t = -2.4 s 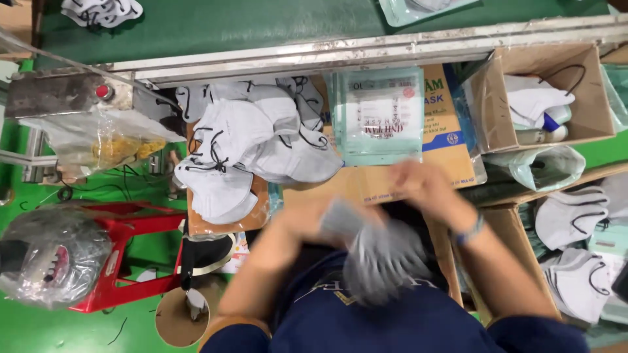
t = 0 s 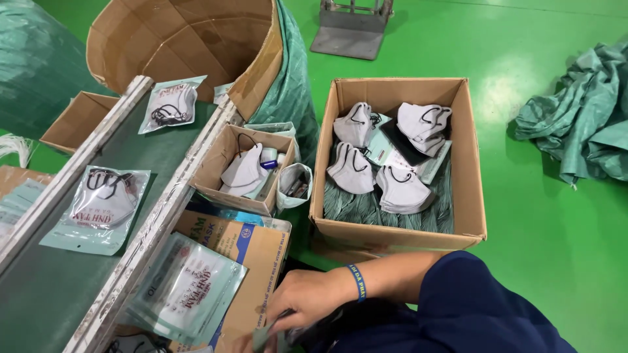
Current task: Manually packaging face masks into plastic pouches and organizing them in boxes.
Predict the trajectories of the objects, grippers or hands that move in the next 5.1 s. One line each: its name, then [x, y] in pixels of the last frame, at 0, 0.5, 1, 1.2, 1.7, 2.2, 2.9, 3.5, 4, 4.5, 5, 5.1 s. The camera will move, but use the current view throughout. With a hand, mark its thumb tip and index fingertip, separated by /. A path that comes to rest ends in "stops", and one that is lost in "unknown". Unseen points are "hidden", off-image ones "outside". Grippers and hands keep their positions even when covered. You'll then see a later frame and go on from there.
stack of grey face masks: hidden hidden [320, 308] [328, 282] [154, 165] stops
mint green plastic pouch: [270, 338] [286, 323] [306, 304] [314, 281] [163, 180] stops
right hand: [278, 333]/[271, 327] [296, 305]/[291, 301] [321, 308]/[313, 301] [337, 271]/[336, 237] outside outside outside/[84, 346] [271, 320]/[226, 306] [282, 327]/[264, 322] [268, 317]/[240, 311] outside/[278, 352] outside

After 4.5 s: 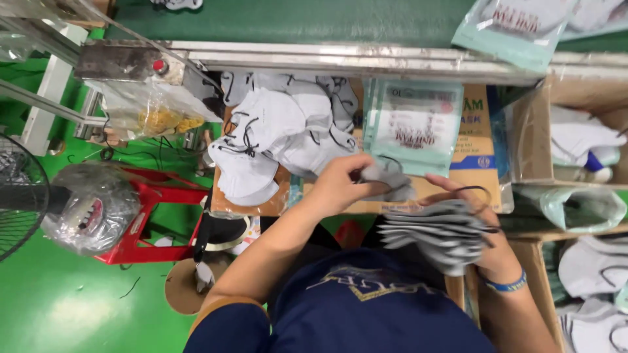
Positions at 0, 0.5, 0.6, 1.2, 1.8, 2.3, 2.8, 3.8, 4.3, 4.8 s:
stack of grey face masks: [437, 233] [411, 269] [414, 273] [443, 291] [412, 203] [397, 265] [414, 221] [432, 161] [421, 257] [414, 245]
mint green plastic pouch: [414, 126] [414, 126] [414, 126] [414, 126] [414, 126] [414, 126] [425, 121] [443, 153] [419, 242] [416, 237]
left hand: [383, 190]/[380, 177] [343, 153]/[358, 163] [349, 164]/[358, 177] [353, 155]/[367, 162] [397, 210]/[418, 178] [382, 248]/[405, 224] [416, 224]/[426, 203] [394, 181]/[406, 171] [399, 235]/[407, 219] [405, 230]/[405, 221]
right hand: [441, 218]/[433, 186] [427, 254]/[429, 243] [427, 259]/[428, 244] [445, 251]/[433, 238] [423, 207]/[418, 182] [429, 190]/[429, 170] [433, 159]/[433, 149] [402, 203]/[409, 178] [445, 249]/[445, 232] [451, 240]/[449, 231]

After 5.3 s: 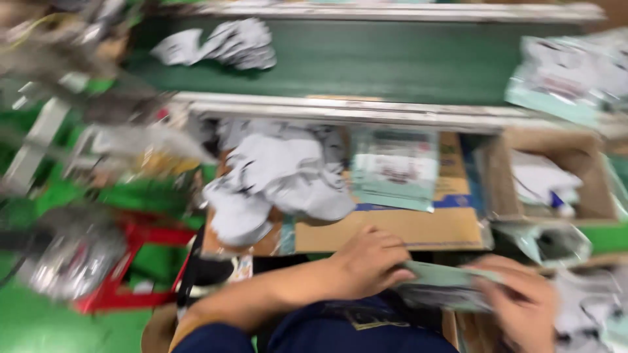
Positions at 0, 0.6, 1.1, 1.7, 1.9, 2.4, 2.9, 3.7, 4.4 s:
stack of grey face masks: [444, 296] [487, 155] [471, 77] stops
mint green plastic pouch: [446, 286] [484, 136] [463, 83] stops
stack of grey face masks: [238, 45] [238, 45] [244, 42] [401, 165] [397, 215] [406, 229] [382, 244] [407, 249] [414, 190]
mint green plastic pouch: [395, 167] [395, 167] [395, 167] [395, 167] [395, 167] [395, 167] [406, 164] [430, 165] [433, 177]
left hand: [408, 277]/[403, 266] [435, 119]/[426, 118] [264, 68]/[261, 38] [385, 191]/[368, 137] [385, 233]/[384, 164] [387, 245]/[389, 209] [376, 250]/[375, 224] [394, 250]/[411, 227] [389, 204]/[395, 197]
right hand: [476, 286]/[471, 274] [540, 192]/[534, 190] [482, 179]/[478, 176] [389, 195]/[396, 169] [401, 226]/[403, 201] [399, 239]/[399, 215] [420, 199]/[418, 191] [435, 172]/[421, 170] [392, 227]/[398, 192]

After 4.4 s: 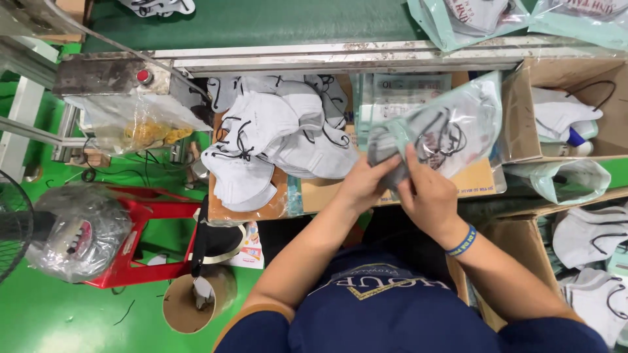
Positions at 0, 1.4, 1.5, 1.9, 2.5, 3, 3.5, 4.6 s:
stack of grey face masks: [422, 145] [453, 252] [463, 256] outside outside stops
mint green plastic pouch: [442, 129] [415, 249] [423, 253] outside [552, 20] stops
stack of grey face masks: hidden [605, 307] [605, 307] [605, 307] [579, 307] [423, 216] [398, 185] [389, 210]
mint green plastic pouch: [397, 98] [397, 98] [397, 98] [397, 98] [397, 98] [397, 98] [397, 98] [407, 111]
left hand: [395, 163]/[401, 155] [410, 235]/[409, 225] [413, 233]/[409, 225] [396, 52]/[395, 24] [412, 157]/[421, 131] [413, 210]/[425, 165] [383, 184]/[386, 151] [384, 205]/[395, 175]
right hand: [399, 186]/[405, 149] [455, 236]/[449, 225] [470, 237]/[465, 225] outside [579, 310]/[611, 324] [438, 226]/[449, 206] [398, 189]/[394, 159] [417, 159]/[410, 148]

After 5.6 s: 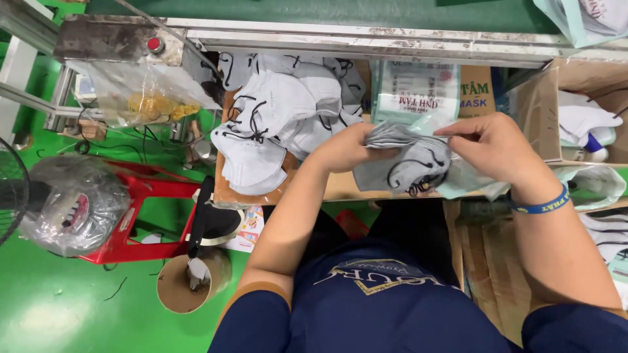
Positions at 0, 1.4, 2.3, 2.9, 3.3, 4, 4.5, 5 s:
stack of grey face masks: [404, 160] [438, 211] outside outside stops
mint green plastic pouch: [461, 157] [437, 201] outside outside stops
stack of grey face masks: outside outside outside outside [405, 27] [408, 169] [446, 165] [406, 183]
left hand: [394, 158]/[400, 146] [425, 211]/[425, 193] [451, 21]/outside outside [404, 55]/[373, 7] [395, 176]/[401, 149] [410, 196]/[408, 134] [392, 185]/[404, 141]
right hand: [452, 146]/[438, 139] [431, 202]/[428, 173] [572, 131]/[580, 105] [506, 136]/[501, 135] [381, 100]/[424, 24] [414, 180]/[410, 145] [418, 190]/[416, 178] [425, 140]/[424, 130]

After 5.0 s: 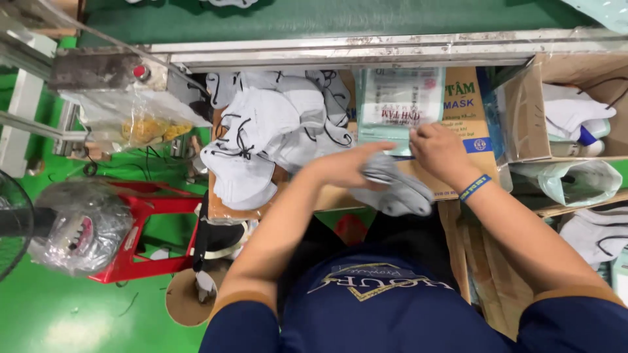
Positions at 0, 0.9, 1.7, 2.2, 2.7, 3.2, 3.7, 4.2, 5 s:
stack of grey face masks: [394, 186] [391, 149] [408, 128] [388, 162] [397, 146] [408, 134] [418, 200] [402, 230] outside
mint green plastic pouch: [400, 108] [445, 148] [443, 120] [428, 163] [452, 152] [444, 132] [416, 200] [401, 224] outside
left hand: [381, 189]/[391, 144] [379, 153]/[386, 138] [398, 139]/[400, 127] [377, 165]/[383, 144] [384, 157]/[385, 143] [395, 146]/[395, 135] [412, 209]/[425, 190] [385, 213]/[381, 197] [286, 16]/outside
right hand: [413, 142]/[411, 132] [436, 128]/[423, 119] [406, 150]/[407, 115] [443, 147]/[430, 136] [402, 156]/[403, 131] [392, 165]/[399, 131] [397, 228]/[378, 206] [409, 207]/[408, 202] [541, 163]/[531, 161]

